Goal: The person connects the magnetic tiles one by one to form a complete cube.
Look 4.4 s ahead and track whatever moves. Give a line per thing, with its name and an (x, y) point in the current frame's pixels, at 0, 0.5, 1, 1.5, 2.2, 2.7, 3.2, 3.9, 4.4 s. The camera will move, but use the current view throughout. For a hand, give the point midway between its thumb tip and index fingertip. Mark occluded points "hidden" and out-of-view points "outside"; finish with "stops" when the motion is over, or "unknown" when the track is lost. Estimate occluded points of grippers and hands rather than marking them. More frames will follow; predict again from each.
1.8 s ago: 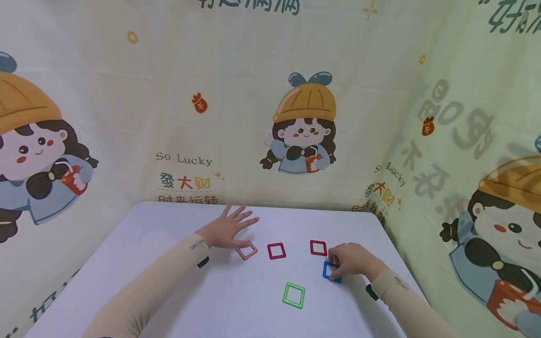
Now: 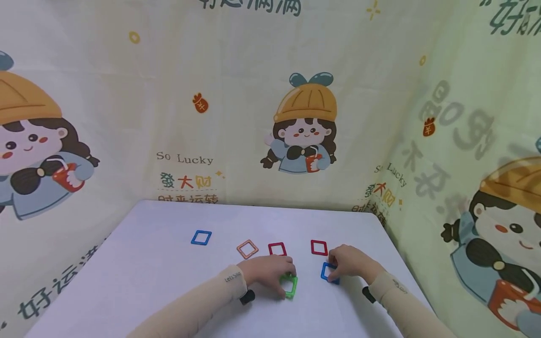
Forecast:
blue square magnetic tile: (330, 272) (327, 278) (319, 284) (317, 286) stops
green square magnetic tile: (288, 285) (282, 268) (279, 268) (279, 268) (282, 270) (286, 271) (290, 274) (296, 276) (300, 278)
left hand: (291, 292) (282, 276) (282, 276) (282, 276) (284, 278) (288, 279) (292, 281) (298, 283) (302, 284)
right hand: (330, 275) (326, 281) (319, 288) (315, 291) stops

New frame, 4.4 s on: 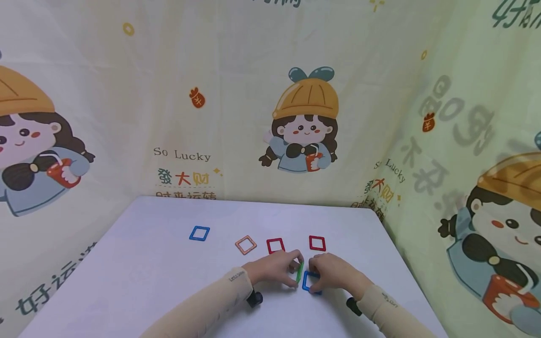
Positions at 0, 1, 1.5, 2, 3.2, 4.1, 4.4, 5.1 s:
right hand: (311, 286) (310, 286) (311, 286) (316, 249) (315, 242) (316, 241) (316, 242) (315, 246)

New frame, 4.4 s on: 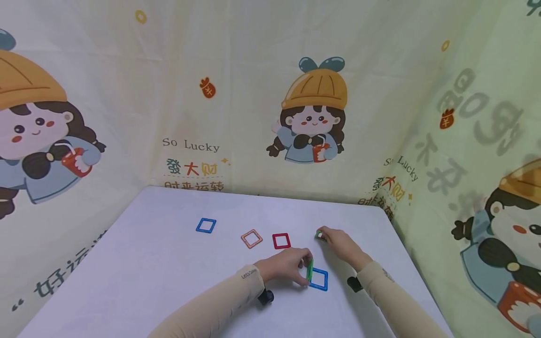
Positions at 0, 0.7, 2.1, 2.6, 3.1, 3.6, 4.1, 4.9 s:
red square magnetic tile: (322, 236) (322, 240) (320, 248) (320, 252) (319, 258) (318, 260) (319, 263) (319, 264)
right hand: (321, 237) (321, 241) (319, 249) (319, 254) (317, 258) (316, 260) (316, 264) (313, 259)

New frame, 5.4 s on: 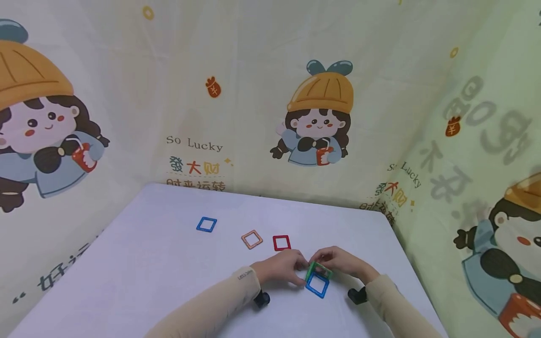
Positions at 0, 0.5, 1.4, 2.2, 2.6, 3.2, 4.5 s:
blue square magnetic tile: (318, 284) (314, 279) (301, 269) stops
green square magnetic tile: (310, 272) (309, 267) (306, 255) stops
red square magnetic tile: (323, 270) (323, 269) (311, 266) (309, 267) stops
left hand: (309, 280) (294, 264) (283, 241) (281, 247) (282, 247) (279, 244) (288, 256)

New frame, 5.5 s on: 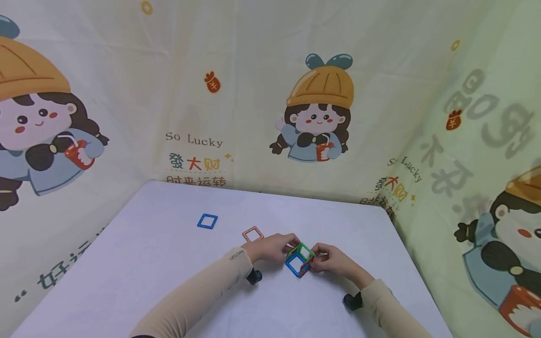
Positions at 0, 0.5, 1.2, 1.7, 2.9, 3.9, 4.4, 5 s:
red square magnetic tile: (306, 268) (304, 267) (305, 267) (297, 267) (295, 267) stops
orange square magnetic tile: (253, 235) (253, 235) (257, 233) (258, 235) (265, 232) (269, 239) (274, 241) (278, 243)
left hand: (292, 257) (283, 240) (259, 236) (257, 242) (267, 237) (272, 246) (277, 248) (281, 250)
right hand: (312, 264) (302, 249) (302, 252) (310, 256) (308, 258) stops

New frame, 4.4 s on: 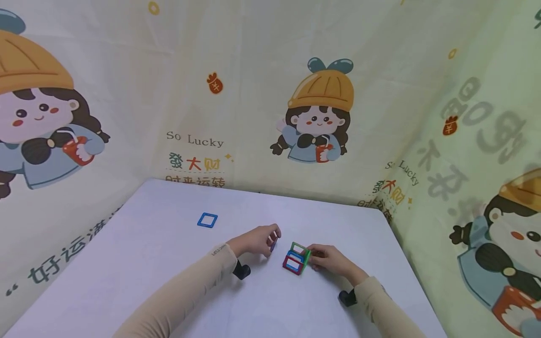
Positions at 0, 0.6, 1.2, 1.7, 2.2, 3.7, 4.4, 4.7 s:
orange square magnetic tile: (273, 242) (277, 244) (279, 247) (282, 247) (284, 248) (287, 252) stops
left hand: (276, 250) (280, 252) (282, 253) (285, 254) (287, 254) stops

